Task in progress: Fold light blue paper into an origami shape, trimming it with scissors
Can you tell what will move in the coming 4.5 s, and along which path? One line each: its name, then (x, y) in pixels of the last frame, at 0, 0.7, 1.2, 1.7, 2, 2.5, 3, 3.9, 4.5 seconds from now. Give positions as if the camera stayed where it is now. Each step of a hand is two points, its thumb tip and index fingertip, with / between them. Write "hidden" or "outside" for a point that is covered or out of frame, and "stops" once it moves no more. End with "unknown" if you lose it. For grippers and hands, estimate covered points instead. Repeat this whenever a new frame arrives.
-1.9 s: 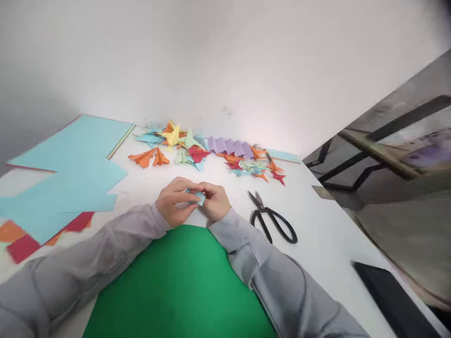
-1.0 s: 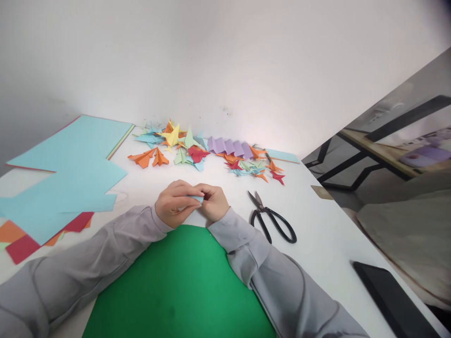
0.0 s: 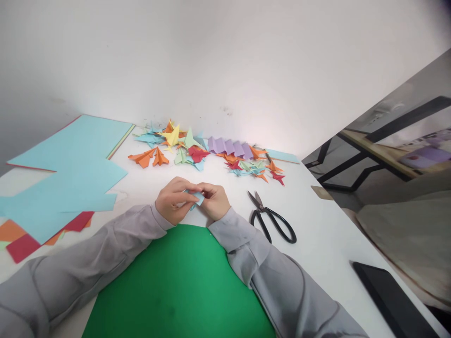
light blue folded origami paper: (198, 199) (194, 200) (196, 194) (196, 195) (196, 194) (195, 193) (194, 194) (190, 187) (190, 188)
left hand: (196, 198)/(202, 203) (197, 196)/(200, 193) (192, 191)/(189, 187) (190, 189)/(189, 187) (189, 185)/(186, 184) (191, 187)/(184, 185) (195, 191)/(190, 186) (195, 185)/(186, 185) (198, 188)/(187, 187)
right hand: (190, 199)/(189, 194) (190, 197)/(189, 193) (190, 193)/(194, 188) (191, 192)/(194, 189) (192, 192)/(194, 189) (191, 194)/(191, 186) (191, 193)/(191, 186) (197, 187)/(192, 185) (191, 192)/(191, 186)

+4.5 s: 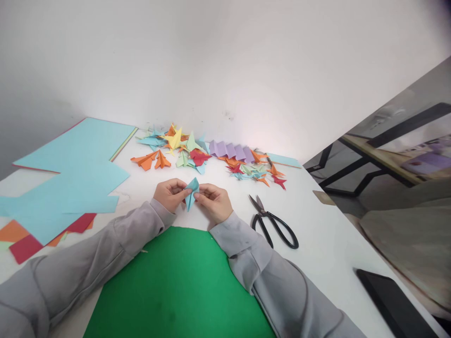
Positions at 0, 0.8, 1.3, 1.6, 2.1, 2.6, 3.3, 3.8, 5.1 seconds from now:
light blue folded origami paper: (192, 192) (191, 198) (190, 194) (190, 195) (195, 201) (196, 203) (200, 204) (197, 199) (195, 200)
left hand: (199, 191)/(189, 190) (198, 193)/(191, 191) (200, 199)/(193, 190) (197, 198)/(194, 190) (191, 195)/(198, 194) (193, 196)/(200, 197) (196, 197)/(200, 197) (202, 201)/(200, 193) (196, 193)/(197, 194)
right hand: (192, 195)/(193, 189) (195, 196)/(193, 190) (193, 195)/(195, 191) (193, 196)/(198, 194) (195, 199)/(193, 195) (199, 200)/(194, 199) (200, 198)/(196, 197) (196, 199)/(193, 193) (198, 195)/(199, 194)

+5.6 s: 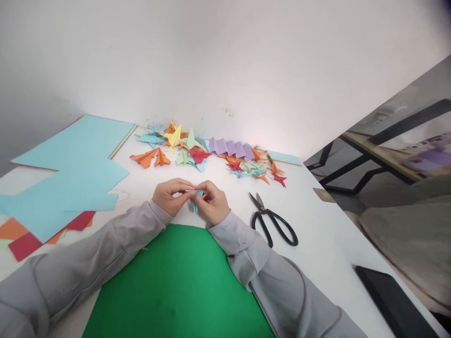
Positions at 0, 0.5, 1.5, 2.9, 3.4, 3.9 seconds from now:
left hand: (195, 192)/(198, 191) (195, 191)/(200, 193) (197, 193)/(198, 196) (194, 188)/(192, 184) (194, 189)/(195, 185) (190, 189)/(195, 188)
right hand: (192, 195)/(195, 193) (191, 192)/(195, 193) (190, 194)/(196, 198) (196, 192)/(196, 187) (200, 188)/(196, 186) (199, 184)/(196, 183)

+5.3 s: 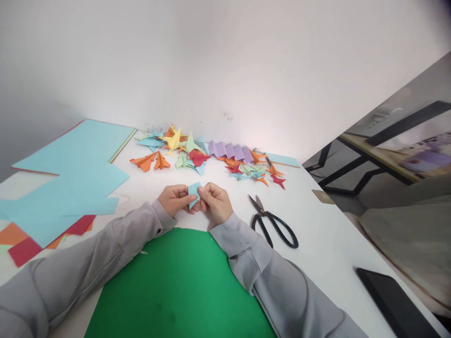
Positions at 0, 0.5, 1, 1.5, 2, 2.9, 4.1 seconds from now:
light blue folded origami paper: (194, 194) (197, 209) (200, 202) (202, 202) (205, 201) (193, 193) (199, 196)
left hand: (200, 195)/(196, 198) (204, 206)/(199, 217) (207, 204)/(199, 215) (206, 204)/(200, 218) (205, 208)/(197, 216) (195, 194)/(195, 193) (196, 194)/(191, 197)
right hand: (199, 187)/(203, 198) (191, 196)/(199, 206) (198, 189)/(203, 200) (195, 193)/(201, 202) (191, 200)/(199, 204) (194, 196)/(195, 193) (200, 187)/(201, 192)

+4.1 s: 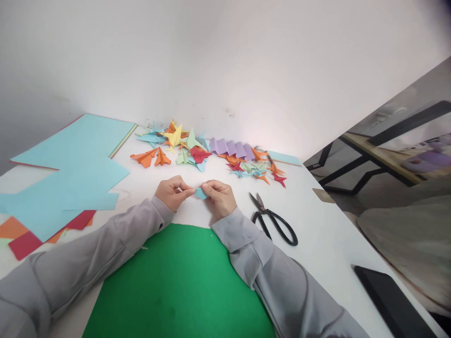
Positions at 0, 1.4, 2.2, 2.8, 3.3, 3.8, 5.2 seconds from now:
left hand: (197, 190)/(191, 193) (199, 190)/(195, 188) (204, 198)/(194, 197) (199, 191)/(195, 193) (196, 188)/(194, 190) (197, 193)/(198, 189) (200, 196)/(192, 195)
right hand: (201, 184)/(201, 189) (195, 189)/(198, 188) (197, 190)/(200, 194) (195, 191)/(198, 191) (203, 183)/(201, 185) (195, 194)/(199, 190) (194, 198)/(198, 194)

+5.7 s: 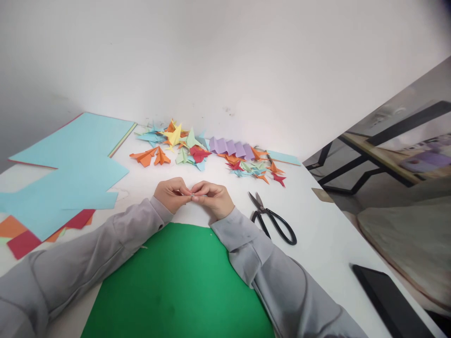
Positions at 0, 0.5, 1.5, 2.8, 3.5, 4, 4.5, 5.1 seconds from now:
light blue folded origami paper: (193, 195) (193, 193) (192, 190) (198, 187) (200, 188) (204, 191) (201, 186) (201, 186)
left hand: (198, 196)/(190, 199) (200, 196)/(191, 199) (198, 193)/(194, 190) (196, 185)/(194, 194) (200, 194)/(197, 193) (201, 194)/(194, 201) (202, 188)/(192, 194) (200, 186)/(192, 193)
right hand: (192, 200)/(198, 199) (194, 196)/(200, 195) (195, 194)/(197, 189) (193, 187)/(198, 187) (195, 187)/(197, 190) (193, 191)/(197, 193) (209, 177)/(201, 185) (206, 177)/(208, 190)

